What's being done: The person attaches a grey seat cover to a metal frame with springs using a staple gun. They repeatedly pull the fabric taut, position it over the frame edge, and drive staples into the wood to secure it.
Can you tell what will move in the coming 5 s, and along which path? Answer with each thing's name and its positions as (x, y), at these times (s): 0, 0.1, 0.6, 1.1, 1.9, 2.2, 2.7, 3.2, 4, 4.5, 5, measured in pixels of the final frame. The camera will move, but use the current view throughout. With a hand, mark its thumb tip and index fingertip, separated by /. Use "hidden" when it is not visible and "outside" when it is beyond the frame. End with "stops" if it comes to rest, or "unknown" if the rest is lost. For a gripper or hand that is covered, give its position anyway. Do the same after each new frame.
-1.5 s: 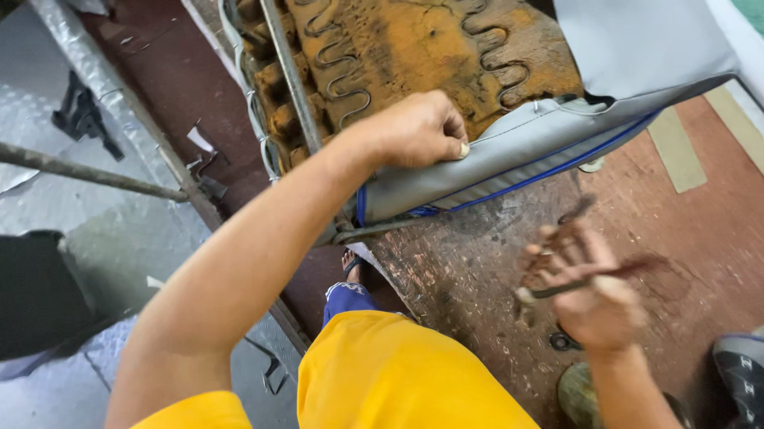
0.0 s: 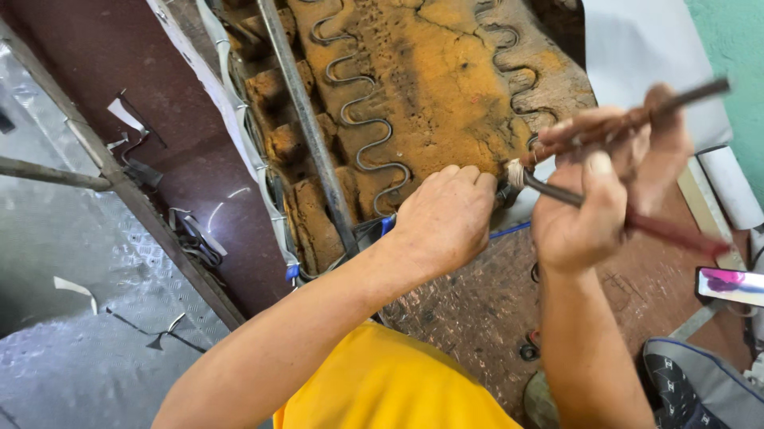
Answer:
car seat with orange foam and grey cover: (436, 101) (438, 102) (434, 75) (422, 60) (422, 42) (420, 47) (398, 60) stops
red-handled hog ring pliers: (597, 170) (582, 148) (528, 103) (498, 98) (514, 87) (637, 165) (519, 325) outside outside outside outside
left hand: (477, 211)/(479, 200) (478, 209)/(479, 199) (472, 206)/(473, 182) (465, 194)/(467, 181) (474, 180)/(468, 168) (501, 186)/(492, 178) (512, 278)/(524, 295) outside (518, 394)/(513, 388) (517, 393)/(515, 388) (516, 385)/(513, 381)
right hand: (595, 152)/(656, 90) (586, 131)/(628, 73) (531, 77)/(528, 50) (484, 32)/(479, 69) (522, 26)/(519, 38) (640, 211)/(626, 184) (501, 382)/(544, 346) outside/(485, 421) outside outside outside

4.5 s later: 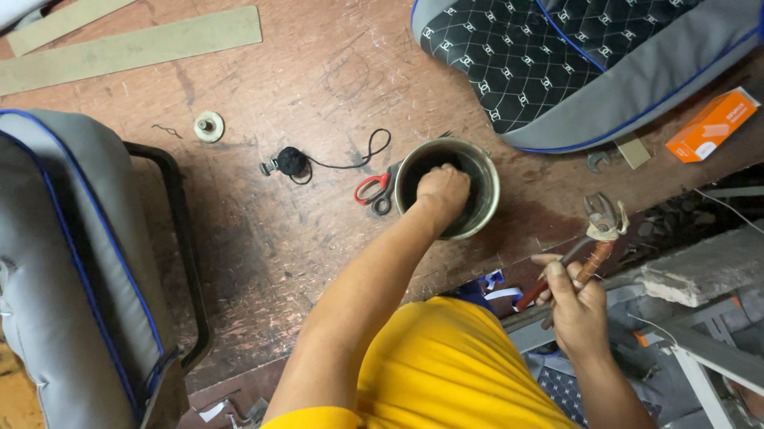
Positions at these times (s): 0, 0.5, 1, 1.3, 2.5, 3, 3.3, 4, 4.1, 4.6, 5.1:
car seat with orange foam and grey cover: (66, 286) (66, 286) (66, 286) (66, 286) (66, 286) (66, 286) (66, 286) (66, 286) (151, 283) (129, 296) (90, 201)
red-handled hog ring pliers: (585, 253) (579, 247) (555, 250) (464, 238) (318, 273) (327, 262) (336, 247) (329, 222) (322, 231) (265, 305) (265, 305)
small metal hog ring: hidden hidden hidden (383, 196) (288, 246) (298, 234) hidden hidden hidden hidden hidden
left hand: (455, 190)/(455, 185) (447, 188)/(447, 186) (444, 181)/(452, 180) (377, 195)/(390, 184) (281, 252)/(283, 244) (293, 240)/(294, 232) (301, 267)/(297, 253) outside outside/(159, 426) outside/(155, 416) (153, 361)/(189, 308)
right hand: (555, 266)/(536, 266) (548, 264)/(530, 262) (525, 264)/(511, 257) (455, 269)/(442, 260) (346, 295)/(331, 284) (350, 276)/(335, 266) (354, 257)/(337, 240) (342, 244)/(341, 208) (335, 252)/(336, 220) (200, 343)/(216, 296) (219, 202)/(225, 194)

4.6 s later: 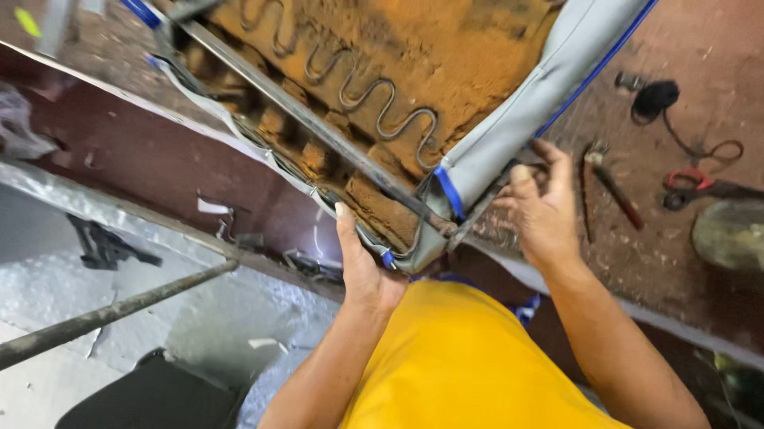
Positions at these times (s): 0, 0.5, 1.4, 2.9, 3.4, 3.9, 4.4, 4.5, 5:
car seat with orange foam and grey cover: (400, 66) outside outside outside outside outside outside outside outside
left hand: (340, 210)/(382, 188) (471, 147)/(506, 132) (187, 33)/(200, 34) (284, 20)/outside (255, 90)/(263, 66) (254, 98)/(261, 74) (248, 107)/(255, 90) (260, 112)/(263, 100) (309, 108)/(323, 112)
right hand: (519, 171)/(534, 144) (625, 74)/(612, 71) (620, 159)/(634, 154) (381, 86)/(399, 73) (298, 106)/(331, 76) (273, 98)/(274, 77) (300, 68)/(311, 56) (339, 50)/(356, 44) (294, 60)/(303, 34)

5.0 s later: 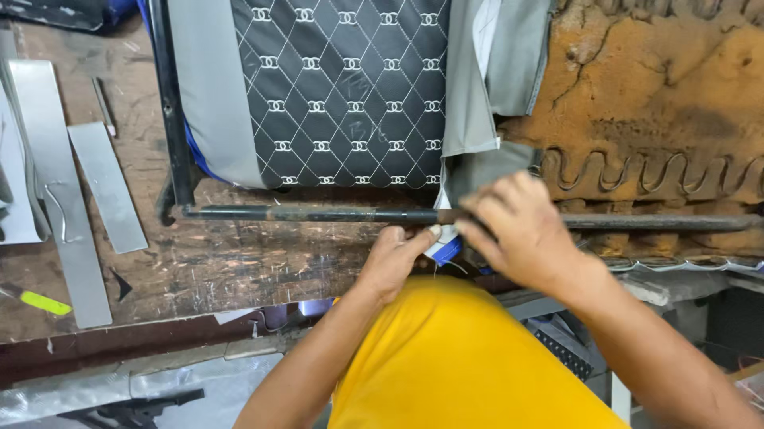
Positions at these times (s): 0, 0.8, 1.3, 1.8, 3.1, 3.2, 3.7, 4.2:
car seat with orange foam and grey cover: (531, 107) (522, 131) (517, 129) (521, 124) (507, 110) (506, 104) (524, 82) (489, 60)
left hand: (436, 235)/(440, 227) (414, 250)/(407, 240) (424, 235)/(430, 230) (430, 212)/(434, 215) (425, 227)/(422, 238) (425, 226)/(419, 245) (415, 226)/(409, 249) (355, 237)/(360, 245)
right hand: (465, 224)/(471, 200) (513, 233)/(526, 221) (508, 219)/(522, 206) (459, 226)/(465, 209) (434, 216)/(444, 201) (433, 217)/(444, 202) (433, 208)/(448, 201) (422, 235)/(418, 221)

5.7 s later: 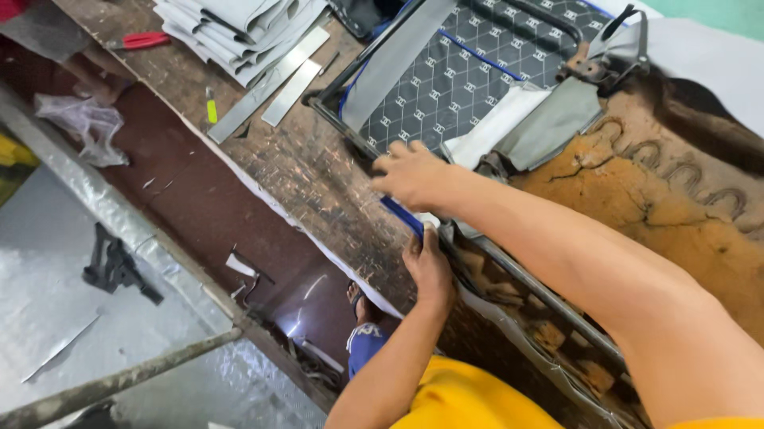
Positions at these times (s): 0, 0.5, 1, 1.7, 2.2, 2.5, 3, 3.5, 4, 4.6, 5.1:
car seat with orange foam and grey cover: (585, 167) (584, 169) (586, 182) (571, 176) (574, 183) (570, 181) (565, 181) (563, 192) (551, 181) (548, 186) (554, 198)
left hand: (430, 227)/(437, 221) (433, 231)/(442, 230) (429, 239)/(429, 230) (430, 237)/(439, 232) (434, 236)/(438, 233) (434, 243)/(438, 225) (442, 244)/(442, 230) (442, 252)/(441, 239) (454, 254)/(441, 234) (465, 260)/(449, 234) (460, 280)/(447, 244)
right hand: (397, 198)/(377, 191) (405, 210)/(397, 214) (412, 242)/(412, 231) (405, 222)/(401, 221) (415, 238)/(411, 232) (456, 255)/(450, 246) (472, 235)/(470, 225) (445, 235)/(468, 231) (468, 246)/(478, 267) (474, 272)/(486, 293) (482, 265)/(505, 279)

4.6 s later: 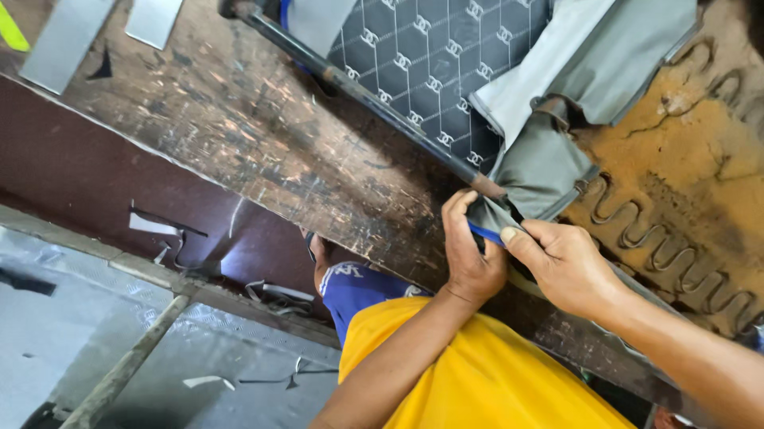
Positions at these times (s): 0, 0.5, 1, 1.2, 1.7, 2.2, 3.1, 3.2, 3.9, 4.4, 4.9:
car seat with orange foam and grey cover: (609, 125) (609, 138) (583, 155) (574, 164) (582, 154) (573, 156) (551, 147) (554, 150) (559, 145) stops
left hand: (496, 224)/(471, 193) (488, 246)/(462, 201) (443, 212)/(442, 203) (437, 223)/(454, 221) (474, 223)/(473, 211) (482, 219)/(488, 202) (466, 224)/(473, 216) (466, 221)/(471, 213) (462, 211)/(460, 203) (467, 213)/(469, 202) (480, 215)/(481, 205)
right hand: (506, 235)/(516, 253) (521, 231)/(547, 242) (511, 235)/(528, 240) (511, 235)/(531, 247) (514, 225)/(535, 242) (499, 215)/(514, 223) (556, 261)/(565, 265) (562, 261)/(569, 265) (567, 261)/(572, 265) (506, 241)/(525, 243) (498, 248)/(508, 235)

